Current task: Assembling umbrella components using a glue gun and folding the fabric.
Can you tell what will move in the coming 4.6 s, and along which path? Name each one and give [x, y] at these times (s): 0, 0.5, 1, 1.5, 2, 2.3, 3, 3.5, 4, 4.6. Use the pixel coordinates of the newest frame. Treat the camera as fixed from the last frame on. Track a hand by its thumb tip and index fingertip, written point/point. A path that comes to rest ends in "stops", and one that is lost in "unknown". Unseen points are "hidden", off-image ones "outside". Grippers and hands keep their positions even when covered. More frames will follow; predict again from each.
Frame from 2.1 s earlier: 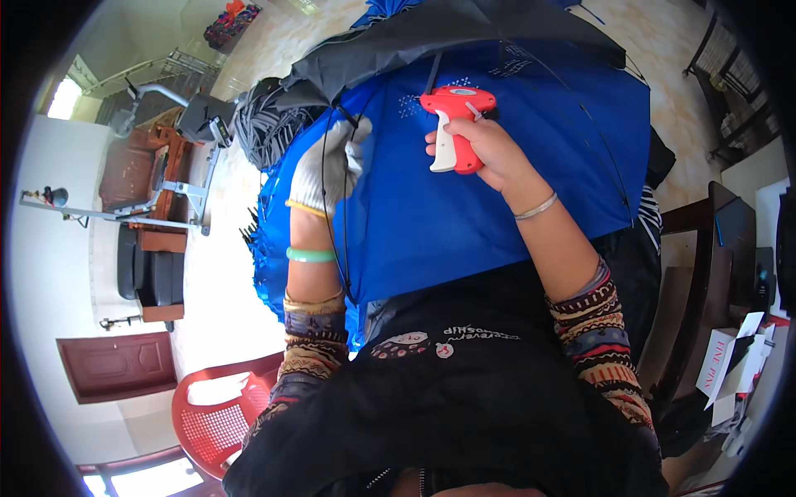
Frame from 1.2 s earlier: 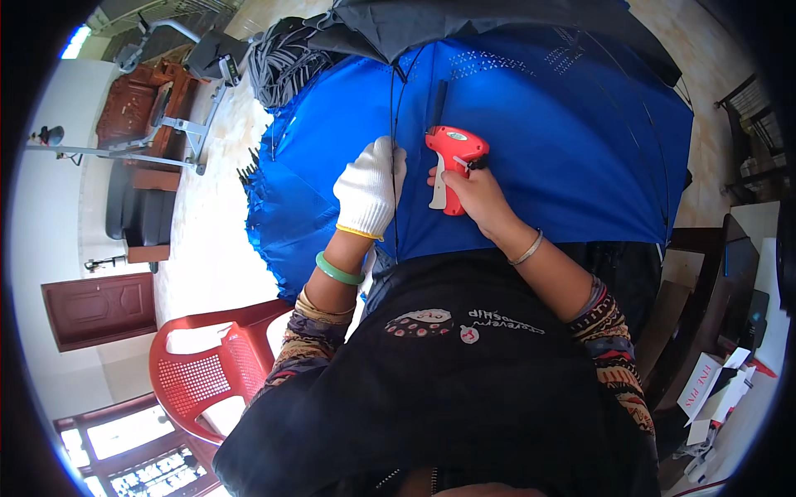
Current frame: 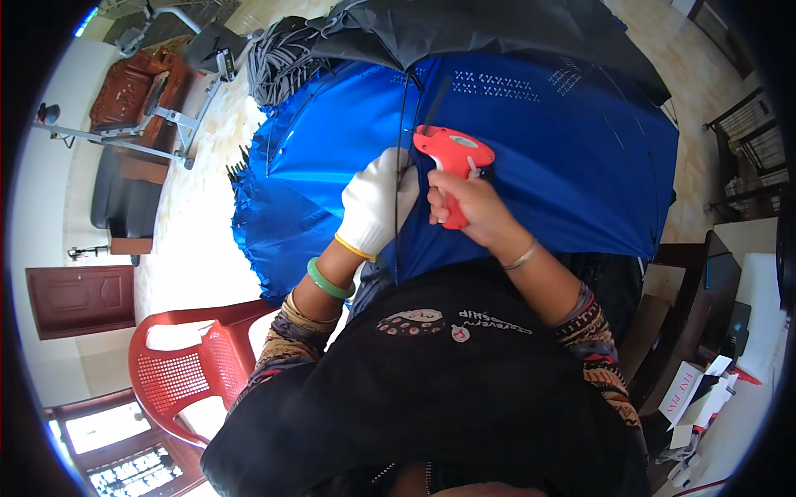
red and white tagging gun: [453, 157] [667, 221] [473, 271] [505, 246] [554, 267] [522, 117] [459, 111] [467, 112] [465, 113] [478, 75]
blue and black double-canopy umbrella: [485, 119] [496, 113] [524, 130] [499, 109] [503, 118] [500, 136] [509, 138] [508, 137] [508, 138] [520, 126]
left hand: [407, 169]/[402, 158] [314, 139]/[321, 127] [558, 66]/[576, 14] [309, 55]/[295, 55] [419, 53]/[428, 67] [433, 95]/[432, 104] [431, 112]/[426, 120] [433, 113]/[426, 122] [436, 113]/[431, 124] [394, 54]/[409, 65]
right hand: [439, 176]/[425, 181] [665, 212]/[658, 195] [464, 291]/[460, 271] [483, 274]/[476, 245] [536, 295]/[524, 270] [508, 117]/[495, 115] [447, 118]/[455, 107] [449, 118]/[448, 109] [446, 119]/[442, 112] [464, 86]/[451, 82]

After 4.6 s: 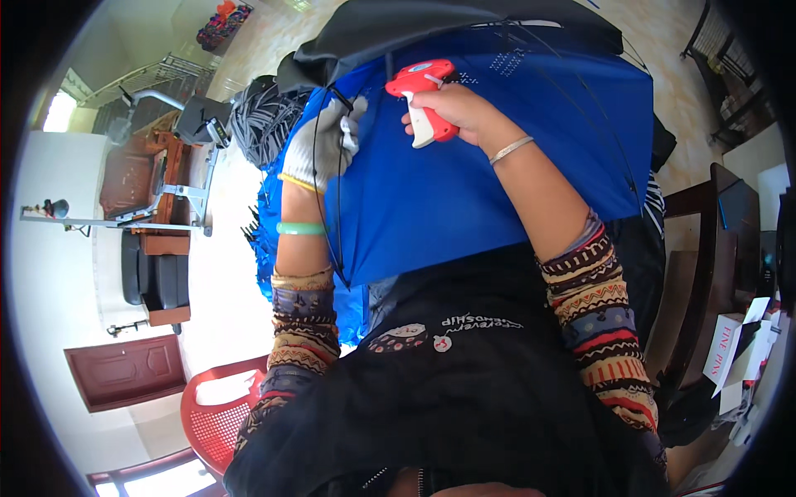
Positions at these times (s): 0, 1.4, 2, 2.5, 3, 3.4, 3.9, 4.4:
red and white tagging gun: [422, 89] [440, 184] [435, 188] [431, 192] [432, 191] [433, 193] [719, 199] [502, 234]
blue and black double-canopy umbrella: [479, 124] [462, 141] [457, 143] [458, 147] [458, 144] [457, 148] [466, 129] [468, 117]
left hand: [339, 98]/[357, 103] [396, 199]/[386, 203] [395, 203]/[386, 206] [400, 209]/[393, 211] [395, 204]/[388, 209] [400, 206]/[393, 211] [342, 194]/[341, 179] [302, 80]/[285, 60]
right hand: [410, 105]/[402, 104] [429, 201]/[423, 194] [426, 204]/[421, 200] [421, 208]/[417, 207] [422, 207]/[420, 206] [421, 213]/[419, 214] [701, 184]/[690, 156] [492, 256]/[484, 243]

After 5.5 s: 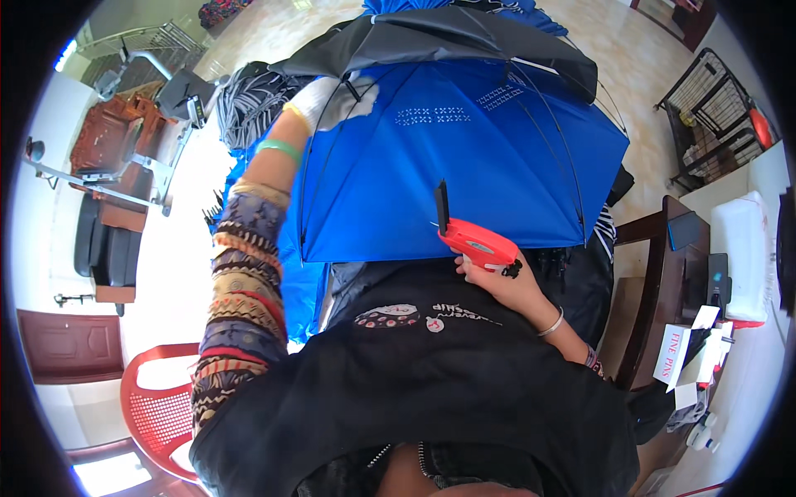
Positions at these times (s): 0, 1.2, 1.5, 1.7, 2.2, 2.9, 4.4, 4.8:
red and white tagging gun: [478, 245] [414, 135] [414, 135] [416, 136] [416, 136] [435, 96] [416, 189] [412, 190]
blue and black double-canopy umbrella: [448, 130] [449, 148] [449, 149] [451, 148] [450, 147] [448, 138] [438, 152] [437, 152]
left hand: [362, 76]/[368, 87] [382, 139]/[378, 146] [380, 140]/[377, 147] [383, 139]/[383, 146] [385, 140]/[384, 146] [360, 85]/[367, 93] [375, 197]/[366, 199] [370, 204]/[364, 204]
right hand: [466, 266]/[460, 246] [398, 148]/[398, 138] [399, 147]/[398, 140] [401, 145]/[399, 138] [403, 145]/[400, 139] [421, 103]/[411, 97] [406, 205]/[401, 198] [401, 202]/[395, 201]

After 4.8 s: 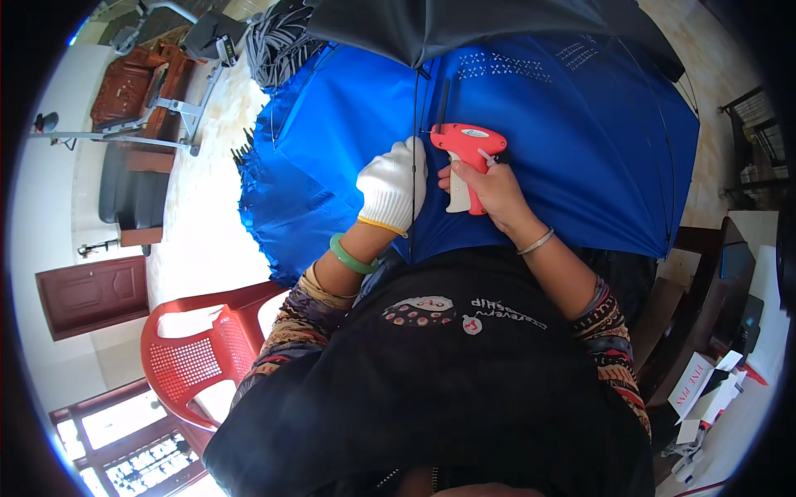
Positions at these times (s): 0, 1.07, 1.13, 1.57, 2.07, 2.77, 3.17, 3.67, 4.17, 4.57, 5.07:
red and white tagging gun: [468, 150] [715, 236] [694, 214] [500, 223] [546, 220] [613, 230] [509, 66] [476, 85] [477, 87] [477, 86] [477, 74]
blue and black double-canopy umbrella: [500, 109] [516, 80] [504, 83] [549, 105] [549, 85] [514, 94] [511, 101] [508, 101] [509, 101] [510, 102] [505, 96]
left hand: [416, 160]/[409, 159] [336, 113]/[340, 93] [317, 108]/[323, 95] [551, 7]/outside outside [432, 29]/[437, 38] [450, 67]/[453, 78] [436, 79]/[435, 89] [439, 75]/[440, 88] [447, 77]/[447, 88] [439, 65]/[439, 78]
right hand: [454, 163]/[446, 160] [721, 223]/[702, 197] [694, 205]/[677, 183] [479, 258]/[472, 235] [518, 241]/[512, 214] [616, 259]/[573, 256] [497, 63]/[488, 60] [460, 92]/[456, 88] [461, 96]/[457, 89] [460, 94]/[457, 87] [460, 82]/[456, 78]

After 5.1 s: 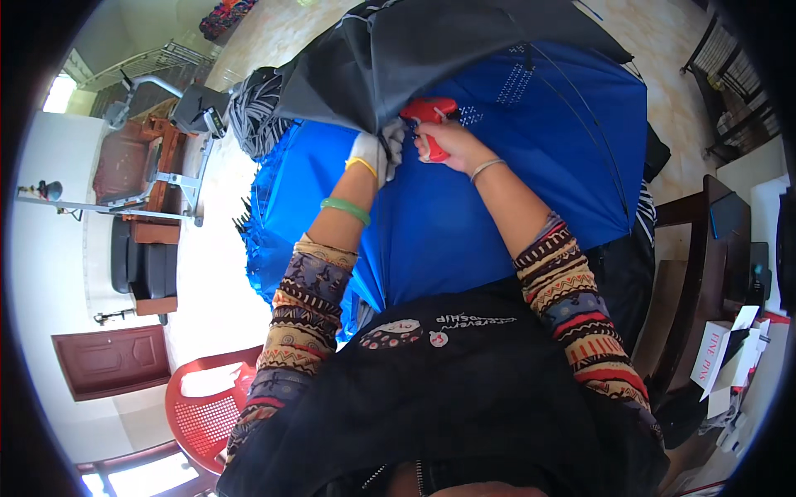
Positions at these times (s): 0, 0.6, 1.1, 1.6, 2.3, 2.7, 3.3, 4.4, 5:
red and white tagging gun: [429, 117] [434, 97] [433, 179] [434, 186] [431, 186] [431, 187] [715, 211] [477, 242] [502, 254]
blue and black double-canopy umbrella: [460, 130] [452, 137] [457, 140] [454, 145] [453, 143] [450, 145] [465, 119] [475, 100] [459, 118]
left hand: [395, 117]/[397, 129] [352, 143]/[363, 150] [394, 194]/[383, 200] [393, 197]/[382, 201] [396, 198]/[386, 200] [401, 202]/[393, 202] [334, 181]/[335, 164] [268, 16]/[260, 9] [374, 75]/[386, 84]
right hand: [415, 128]/[412, 125] [428, 106]/[419, 107] [425, 198]/[419, 188] [427, 206]/[421, 194] [422, 206]/[417, 201] [419, 207]/[415, 208] [707, 190]/[698, 162] [463, 278]/[453, 262] [498, 277]/[478, 255]

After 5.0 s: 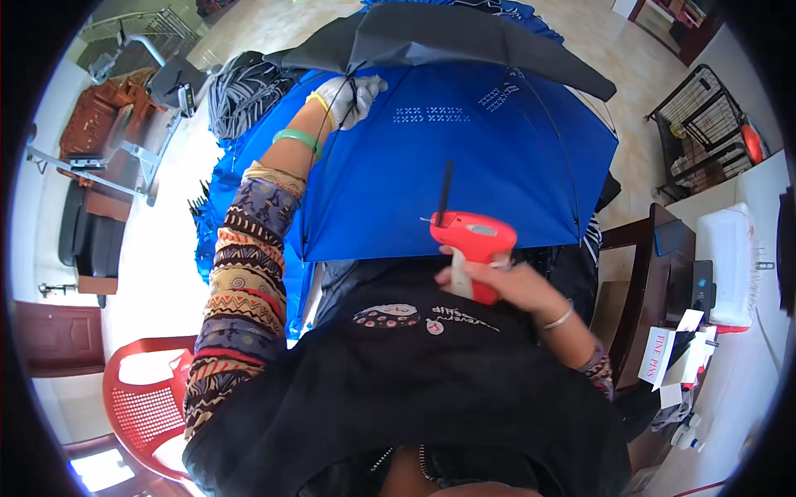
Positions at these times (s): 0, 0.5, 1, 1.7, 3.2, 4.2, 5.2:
red and white tagging gun: [473, 242] [439, 113] [412, 130] [409, 132] [425, 104] [401, 180] [657, 226]
blue and black double-canopy umbrella: [442, 127] [440, 141] [438, 143] [437, 142] [435, 142] [427, 148] [442, 133]
left hand: [375, 73]/[384, 84] [390, 120]/[395, 130] [377, 134]/[377, 142] [377, 135]/[377, 144] [355, 159]/[353, 167] [362, 186]/[352, 190] [310, 161]/[309, 145]
right hand: [470, 261]/[449, 244] [429, 109]/[420, 109] [399, 136]/[397, 129] [396, 140]/[393, 131] [417, 118]/[405, 116] [389, 193]/[384, 190] [650, 213]/[624, 188]

